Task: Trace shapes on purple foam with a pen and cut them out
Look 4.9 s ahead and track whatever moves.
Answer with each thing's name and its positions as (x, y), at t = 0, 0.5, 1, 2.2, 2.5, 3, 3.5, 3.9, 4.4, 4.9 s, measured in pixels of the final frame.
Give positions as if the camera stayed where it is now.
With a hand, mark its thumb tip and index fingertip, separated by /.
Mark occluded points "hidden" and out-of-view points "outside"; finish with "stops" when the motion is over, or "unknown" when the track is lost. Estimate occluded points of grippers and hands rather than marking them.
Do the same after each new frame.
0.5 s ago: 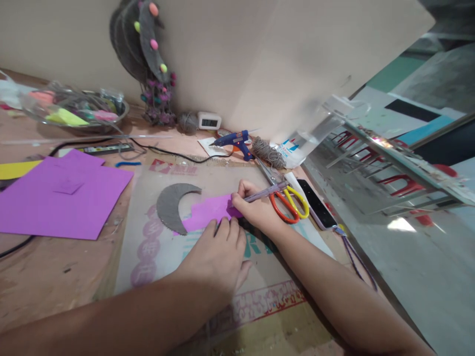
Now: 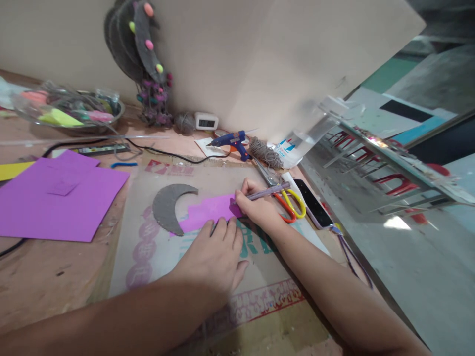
lavender pen: (266, 192) (267, 191) (266, 192) (274, 199) (262, 196) (264, 202) (253, 223) (242, 230) (240, 225) (253, 232)
small grey eraser: hidden hidden hidden hidden (247, 188) (247, 193) (230, 205) hidden hidden hidden
right hand: (235, 191)/(245, 198) (235, 190)/(245, 198) (235, 190)/(245, 198) (241, 181)/(242, 188) (248, 181)/(246, 179) (248, 194)/(246, 191) (233, 204)/(227, 200) (228, 204)/(219, 205) (225, 204)/(219, 206) (226, 209)/(220, 211)

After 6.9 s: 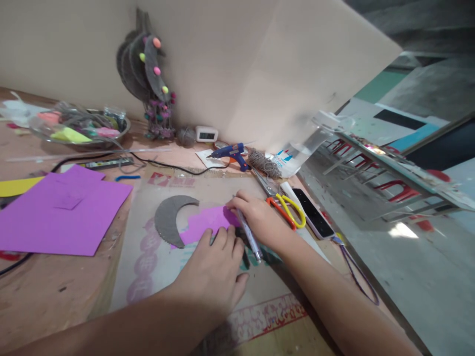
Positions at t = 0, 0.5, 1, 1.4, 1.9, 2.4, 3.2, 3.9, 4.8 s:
lavender pen: (248, 232) (253, 235) (246, 231) (248, 229) (252, 237) (244, 232) (245, 213) (269, 202) (258, 207)
right hand: (233, 214)/(226, 214) (236, 214)/(228, 216) (234, 211)/(226, 212) (236, 211)/(229, 212) (233, 213)/(228, 216) (233, 213)/(225, 212) (233, 199)/(230, 195) (242, 190)/(234, 203) (224, 206)/(235, 212)

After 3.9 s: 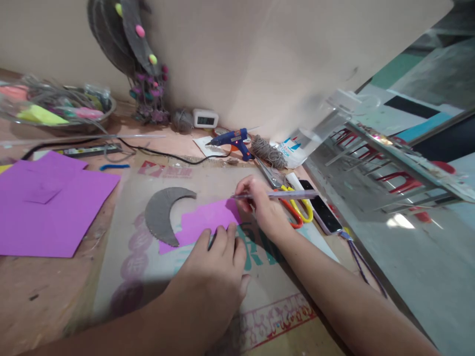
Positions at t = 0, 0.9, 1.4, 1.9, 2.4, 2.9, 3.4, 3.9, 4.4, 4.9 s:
lavender pen: (276, 195) (263, 200) (262, 199) (262, 200) (265, 199) (264, 200) (266, 200) (269, 198) (263, 204) (270, 200)
right hand: (245, 181)/(236, 195) (224, 199)/(237, 206) (224, 200)/(237, 207) (224, 199)/(237, 206) (226, 196)/(239, 204) (227, 197)/(238, 205) (230, 197)/(239, 204) (231, 195)/(241, 203) (224, 194)/(236, 199) (233, 198)/(244, 204)

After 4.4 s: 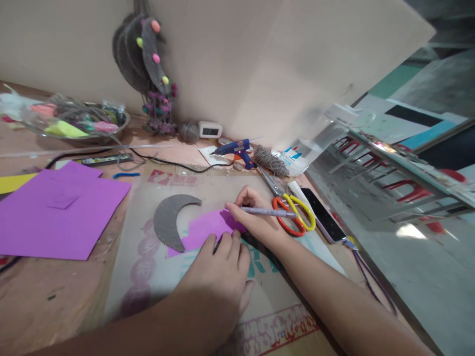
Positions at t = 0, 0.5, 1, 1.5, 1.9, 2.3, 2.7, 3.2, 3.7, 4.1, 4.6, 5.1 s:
lavender pen: (265, 212) (272, 208) (271, 207) (272, 208) (273, 207) (276, 208) (274, 209) (276, 209) (275, 207) (284, 210) (270, 208) (267, 209)
right hand: (227, 202)/(239, 206) (236, 205)/(247, 211) (234, 205)/(245, 212) (236, 203)/(246, 210) (237, 206)/(247, 212) (240, 205)/(251, 213) (238, 204)/(249, 212) (242, 205)/(252, 212) (240, 208)/(252, 214) (240, 201)/(252, 211) (235, 206)/(245, 212) (231, 204)/(242, 212)

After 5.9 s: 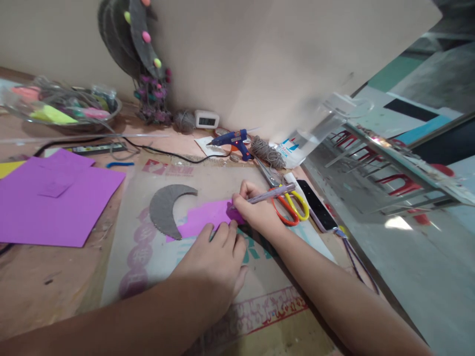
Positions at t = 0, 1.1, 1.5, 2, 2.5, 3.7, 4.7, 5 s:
lavender pen: (269, 195) (264, 198) (266, 198) (269, 200) (269, 198) (281, 195) (254, 179) (231, 163)
left hand: (243, 261)/(240, 237) (243, 261)/(239, 237) (242, 261)/(239, 237) (243, 262)/(240, 237) (242, 262)/(239, 238) (243, 269)/(240, 252) (240, 263)/(238, 237) (241, 264)/(238, 236)
right hand: (233, 196)/(243, 203) (229, 204)/(241, 208) (234, 200)/(245, 206) (234, 200)/(245, 206) (235, 203)/(247, 206) (257, 174)/(253, 180) (258, 173)/(246, 163) (236, 164)/(238, 159)

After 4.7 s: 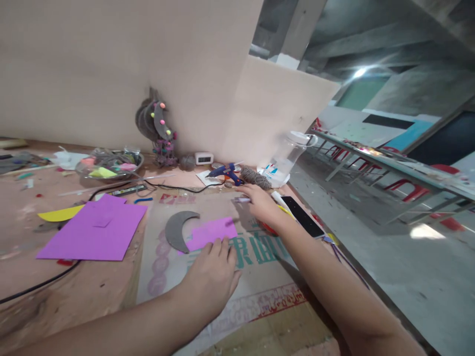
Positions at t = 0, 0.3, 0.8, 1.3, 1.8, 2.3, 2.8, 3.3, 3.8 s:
lavender pen: (242, 200) (225, 189) (244, 197) (237, 243) (234, 248) stops
small grey eraser: hidden hidden (234, 201) (227, 231) (224, 231) stops
right hand: (244, 195)/(235, 188) (229, 190)/(230, 185) (237, 202)/(237, 198) (233, 235)/(229, 232) (230, 233)/(227, 232) stops

